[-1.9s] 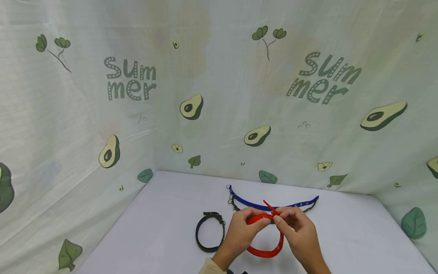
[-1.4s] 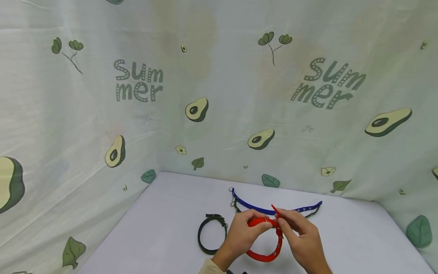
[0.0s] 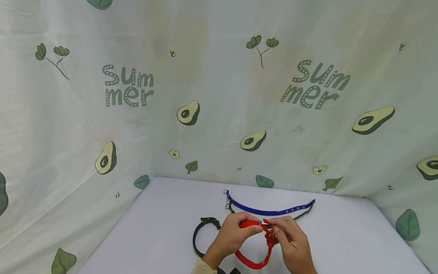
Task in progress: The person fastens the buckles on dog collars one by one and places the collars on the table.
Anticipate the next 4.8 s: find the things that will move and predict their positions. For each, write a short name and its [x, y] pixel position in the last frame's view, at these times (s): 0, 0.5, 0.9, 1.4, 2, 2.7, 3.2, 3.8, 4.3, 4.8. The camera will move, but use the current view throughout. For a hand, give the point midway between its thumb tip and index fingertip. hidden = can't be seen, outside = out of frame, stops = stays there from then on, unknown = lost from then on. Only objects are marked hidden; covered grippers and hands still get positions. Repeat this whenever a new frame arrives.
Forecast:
left hand: [264, 227] [263, 228] [263, 230] [262, 228] [263, 227] [262, 225] [261, 224] [256, 225] [252, 225] [250, 224]
right hand: [274, 226] [271, 230] [270, 233] [269, 232] [268, 231] [270, 230] [267, 231] [259, 234] stops

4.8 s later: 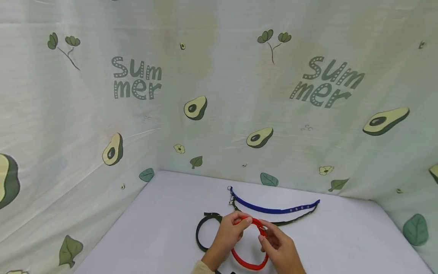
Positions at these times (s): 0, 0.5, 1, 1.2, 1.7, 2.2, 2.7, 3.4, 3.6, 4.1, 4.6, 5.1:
red dog collar: [250, 244] [250, 248] [253, 249] [254, 247] [256, 246] [254, 240] [250, 235] [248, 235] [249, 237] [248, 240] [248, 241] [247, 243]
left hand: [254, 221] [254, 228] [254, 230] [251, 230] [248, 233] [245, 230] [240, 227] [239, 229] [239, 230] [237, 236] [236, 238] [233, 240]

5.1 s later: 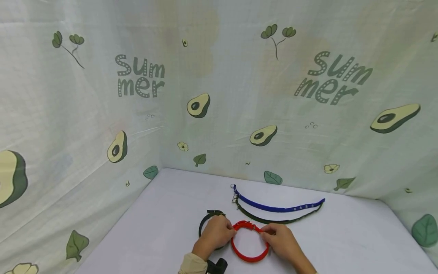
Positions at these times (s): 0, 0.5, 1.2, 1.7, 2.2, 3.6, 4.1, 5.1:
left hand: [236, 238] [235, 238] [241, 229] [254, 224] [251, 217] [249, 216] [247, 216] [250, 213]
right hand: [264, 238] [263, 239] [276, 228] [303, 222] [309, 223] [304, 223] [303, 227] [304, 223]

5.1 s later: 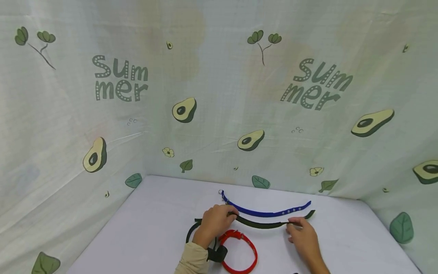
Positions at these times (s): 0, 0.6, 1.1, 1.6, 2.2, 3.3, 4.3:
dark green dog collar: [265, 226] [267, 231] [266, 232] [265, 240] [263, 244] [259, 253] [258, 242]
left hand: [239, 220] [246, 214] [243, 210] [244, 203] [238, 206] [246, 205] [247, 206]
right hand: [292, 226] [297, 226] [295, 220] [295, 219] [290, 220] [280, 219] [270, 221]

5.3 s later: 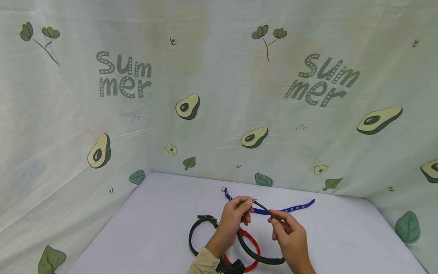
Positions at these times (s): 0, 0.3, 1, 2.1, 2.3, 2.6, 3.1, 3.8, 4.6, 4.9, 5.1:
dark green dog collar: [262, 237] [263, 238] [263, 238] [270, 241] [271, 242] [268, 240] [268, 238] [266, 234] [271, 236] stops
left hand: [255, 203] [257, 204] [264, 211] [269, 212] [270, 212] [265, 208] [262, 204] [256, 202] [274, 217] stops
right hand: [274, 218] [275, 218] [272, 219] [266, 219] [268, 219] [268, 219] [269, 220] [269, 222] [277, 218] [282, 214] [284, 212]

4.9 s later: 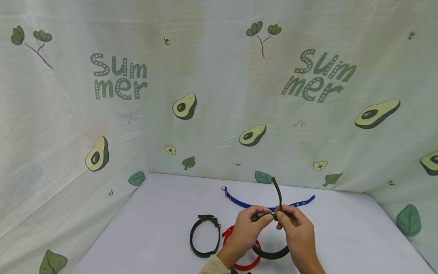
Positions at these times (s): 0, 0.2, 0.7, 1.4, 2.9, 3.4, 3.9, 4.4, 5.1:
dark green dog collar: [270, 234] [271, 234] [272, 234] [269, 230] [263, 230] [261, 224] [260, 224] [263, 225] [271, 233]
left hand: [275, 216] [275, 217] [276, 216] [273, 214] [266, 210] stops
right hand: [281, 211] [283, 210] [292, 208] [300, 201] [286, 212] [281, 213] [279, 213] [276, 213] [272, 215]

